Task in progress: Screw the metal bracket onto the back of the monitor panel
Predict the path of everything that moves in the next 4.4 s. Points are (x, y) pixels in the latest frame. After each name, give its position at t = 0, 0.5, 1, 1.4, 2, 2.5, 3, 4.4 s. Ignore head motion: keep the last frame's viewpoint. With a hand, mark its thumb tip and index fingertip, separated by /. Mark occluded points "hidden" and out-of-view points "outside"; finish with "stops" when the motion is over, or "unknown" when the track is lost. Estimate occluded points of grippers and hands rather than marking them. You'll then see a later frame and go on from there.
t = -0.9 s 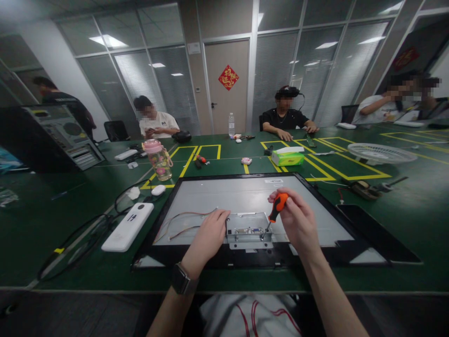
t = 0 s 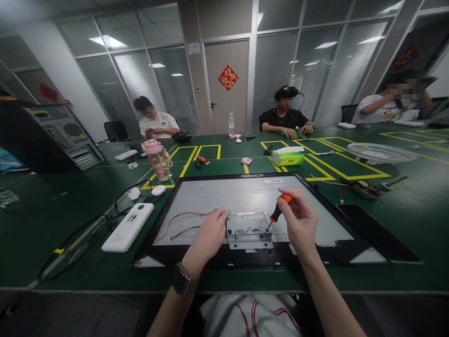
right hand: (281, 199)/(278, 191) (284, 198)/(278, 192) (290, 197)/(281, 188) (290, 198)/(280, 191) (284, 199)/(280, 193) (281, 200)/(282, 197) (288, 200)/(282, 196) (279, 204)/(284, 187)

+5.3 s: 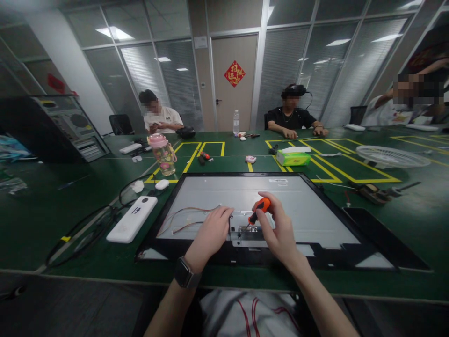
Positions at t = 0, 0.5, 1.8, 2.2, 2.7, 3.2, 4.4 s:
orange and black screwdriver: (257, 213) (242, 206) (251, 213) (253, 210) stops
right hand: (258, 211)/(256, 195) (235, 208)/(232, 198) (257, 199)/(250, 201) (257, 198)/(252, 199) (259, 195)/(252, 193) (259, 195)/(245, 187) (259, 196)/(250, 195)

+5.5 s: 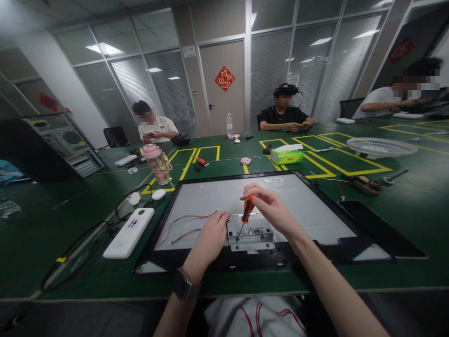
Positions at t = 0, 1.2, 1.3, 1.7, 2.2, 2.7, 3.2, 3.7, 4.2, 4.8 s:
right hand: (250, 197)/(243, 198) (250, 199)/(242, 194) (250, 199)/(242, 195) (251, 199)/(242, 194) (253, 199)/(243, 190) (251, 198)/(242, 188) (250, 200)/(244, 195) (251, 200)/(242, 192) (250, 201)/(244, 195) (252, 201)/(244, 199)

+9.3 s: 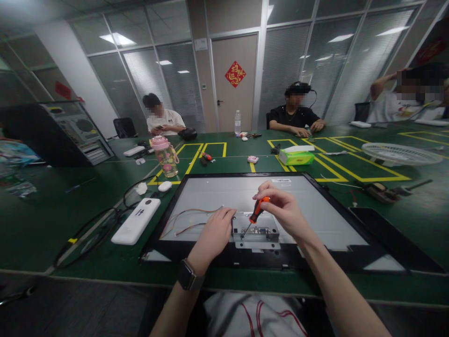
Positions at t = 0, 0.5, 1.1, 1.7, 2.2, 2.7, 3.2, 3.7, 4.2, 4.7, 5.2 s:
right hand: (259, 202)/(256, 200) (258, 199)/(253, 191) (264, 197)/(255, 185) (265, 203)/(262, 200) (269, 204)/(261, 203) (267, 205)/(257, 196) (269, 204)/(262, 200) (267, 200)/(258, 191) (264, 202)/(258, 195) (269, 200)/(260, 199) (264, 202)/(257, 192)

